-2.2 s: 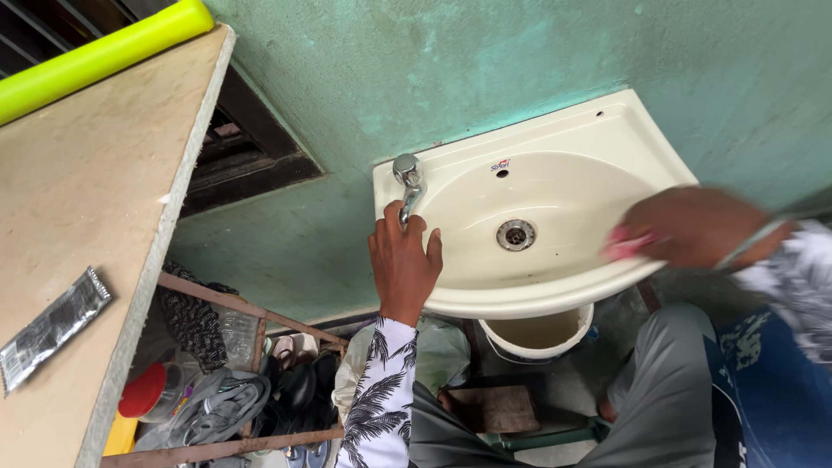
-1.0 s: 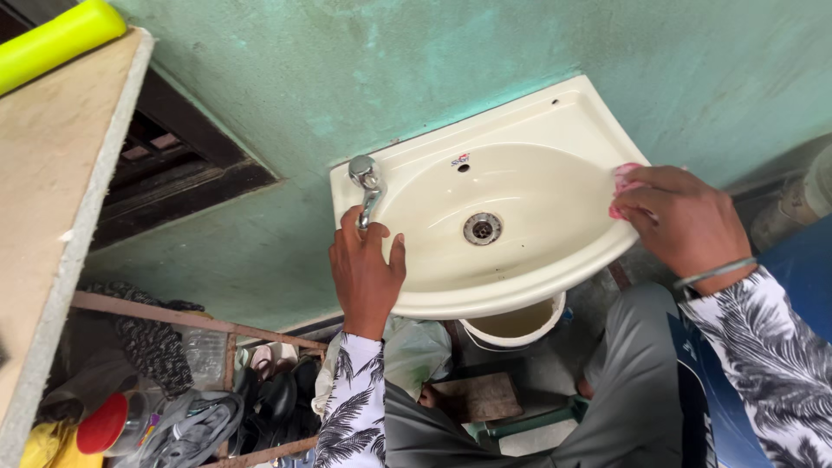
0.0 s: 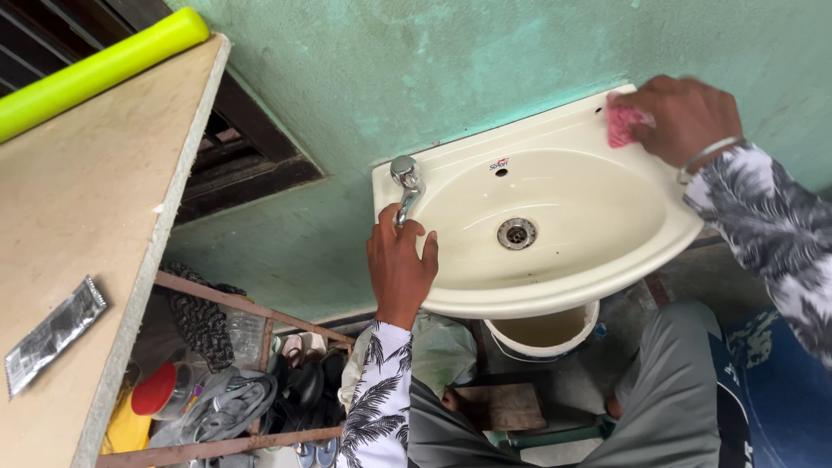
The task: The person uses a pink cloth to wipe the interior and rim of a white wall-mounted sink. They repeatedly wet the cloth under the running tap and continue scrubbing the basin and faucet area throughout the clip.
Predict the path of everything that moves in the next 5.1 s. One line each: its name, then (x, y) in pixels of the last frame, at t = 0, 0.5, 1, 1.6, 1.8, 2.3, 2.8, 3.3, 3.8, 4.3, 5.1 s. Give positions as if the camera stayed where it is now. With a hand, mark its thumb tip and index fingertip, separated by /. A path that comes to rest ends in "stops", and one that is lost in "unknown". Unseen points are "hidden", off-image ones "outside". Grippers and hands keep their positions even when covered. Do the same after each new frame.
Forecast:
pink cloth: (624, 120) (673, 199) (630, 123) (667, 181) (632, 127) (651, 154) (640, 145) (654, 166) (655, 150) (646, 146) (634, 125)
right hand: (626, 127)/(618, 110) (695, 221)/(669, 216) (643, 145)/(630, 135) (686, 194)/(659, 182) (644, 133)/(620, 113) (659, 160)/(645, 153) (652, 146)/(639, 150) (674, 184)/(653, 155) (673, 155)/(658, 139) (666, 158)/(648, 141) (653, 131)/(634, 110)

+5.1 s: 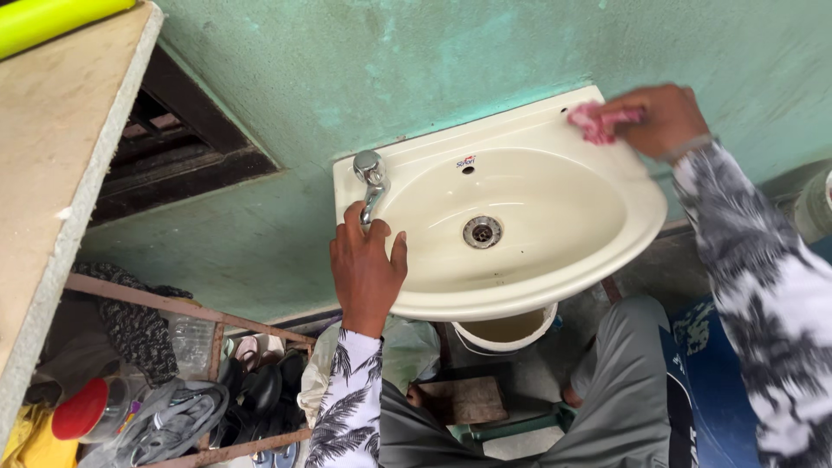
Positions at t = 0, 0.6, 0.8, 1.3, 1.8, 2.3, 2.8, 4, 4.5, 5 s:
pink cloth: (595, 122) (498, 283) (441, 287) (609, 224) (491, 293) (594, 145) (431, 142) (408, 150) (554, 103) (410, 150)
right hand: (614, 128)/(596, 108) (504, 306)/(486, 279) (440, 306)/(436, 284) (604, 235)/(599, 227) (484, 292)/(486, 283) (599, 161)/(594, 149) (431, 143)/(431, 143) (404, 162)/(403, 151) (553, 109)/(569, 100) (418, 155)/(407, 147)

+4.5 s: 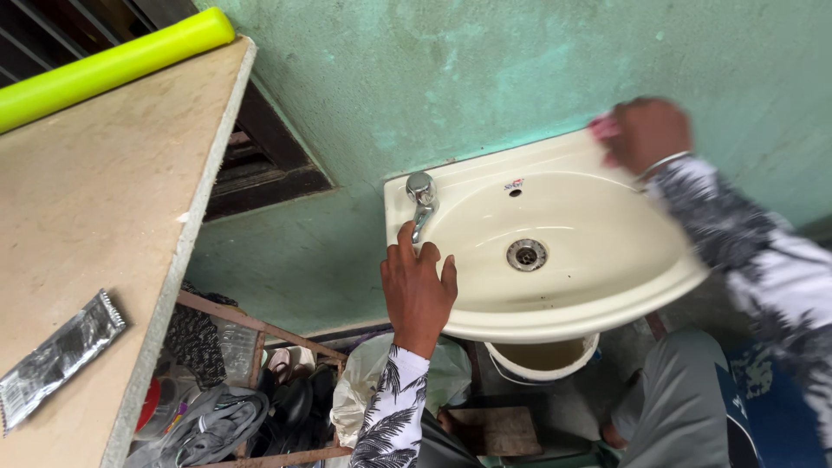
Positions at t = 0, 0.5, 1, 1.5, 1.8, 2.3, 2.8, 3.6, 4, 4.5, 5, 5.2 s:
pink cloth: (605, 133) (462, 172) (607, 135) (447, 177) (579, 153) (452, 190) (597, 160) (565, 158) (649, 202) (618, 149) (683, 242) (612, 298)
right hand: (604, 139)/(621, 130) (469, 177)/(459, 169) (616, 159)/(614, 137) (467, 195)/(453, 187) (579, 152)/(573, 156) (468, 198)/(463, 193) (601, 167)/(608, 157) (572, 169)/(562, 165) (659, 219)/(648, 213) (637, 156)/(620, 156) (676, 262)/(681, 232) (625, 312)/(618, 301)

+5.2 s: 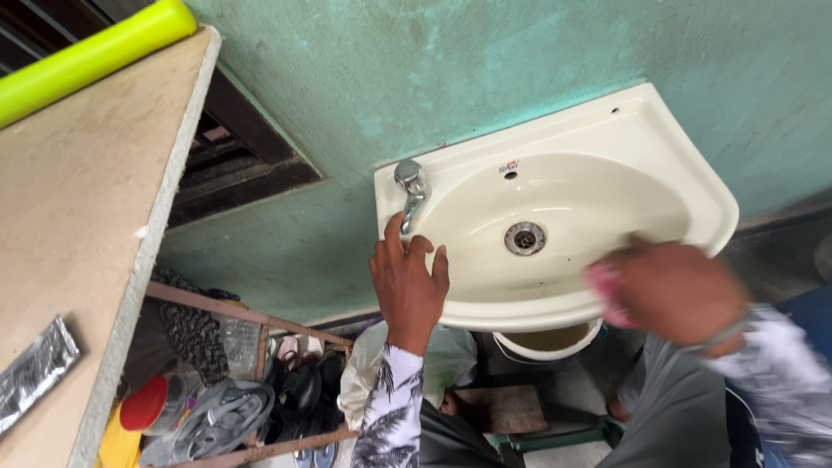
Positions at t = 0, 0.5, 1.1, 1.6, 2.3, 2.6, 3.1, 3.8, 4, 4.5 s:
pink cloth: (607, 290) (582, 291) (676, 238) (487, 309) (556, 299) (409, 266) (419, 283) (408, 244) (412, 261) (421, 308)
left hand: (443, 250)/(428, 251) (443, 253)/(432, 248) (445, 250)/(431, 250) (466, 305)/(464, 270) (564, 320)/(556, 290) (409, 289)/(412, 267) (420, 310)/(421, 286) (404, 262)/(406, 242) (408, 288)/(409, 265) (412, 343)/(414, 307)
right hand: (621, 305)/(613, 293) (578, 306)/(556, 278) (669, 250)/(672, 240) (485, 317)/(488, 274) (574, 264)/(572, 251) (583, 259)/(589, 244) (581, 259)/(591, 242) (581, 259)/(594, 246) (578, 259)/(581, 233) (437, 239)/(376, 215)

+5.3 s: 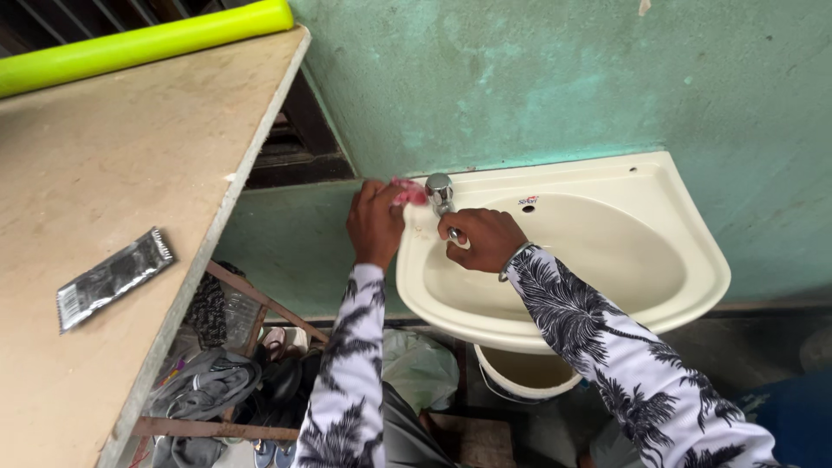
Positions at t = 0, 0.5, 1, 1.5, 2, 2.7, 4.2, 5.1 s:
pink cloth: (408, 194) (407, 239) (419, 191) (419, 252) (423, 190) (419, 218) (422, 249) (408, 257)
left hand: (398, 205)/(402, 190) (418, 269)/(409, 258) (420, 199)/(414, 179) (421, 267)/(416, 248) (423, 193)/(423, 184) (419, 224)/(416, 217) (419, 256)/(410, 248) (412, 263)/(395, 257)

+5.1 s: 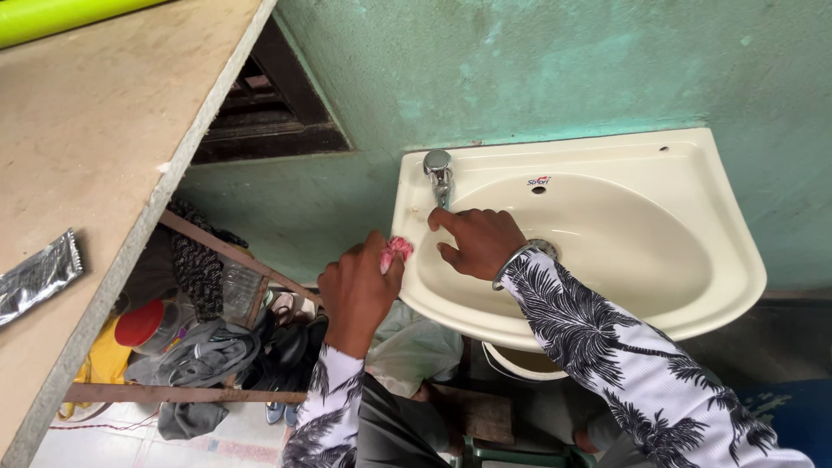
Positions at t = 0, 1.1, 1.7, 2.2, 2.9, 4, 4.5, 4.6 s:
pink cloth: (395, 251) (403, 215) (405, 256) (414, 183) (414, 196) (411, 247) (415, 227) (409, 253)
left hand: (399, 258)/(380, 252) (412, 211)/(393, 214) (408, 259)/(401, 248) (417, 189)/(410, 175) (422, 202)/(413, 193) (408, 262)/(406, 239) (410, 239)/(411, 225) (405, 263)/(402, 245)

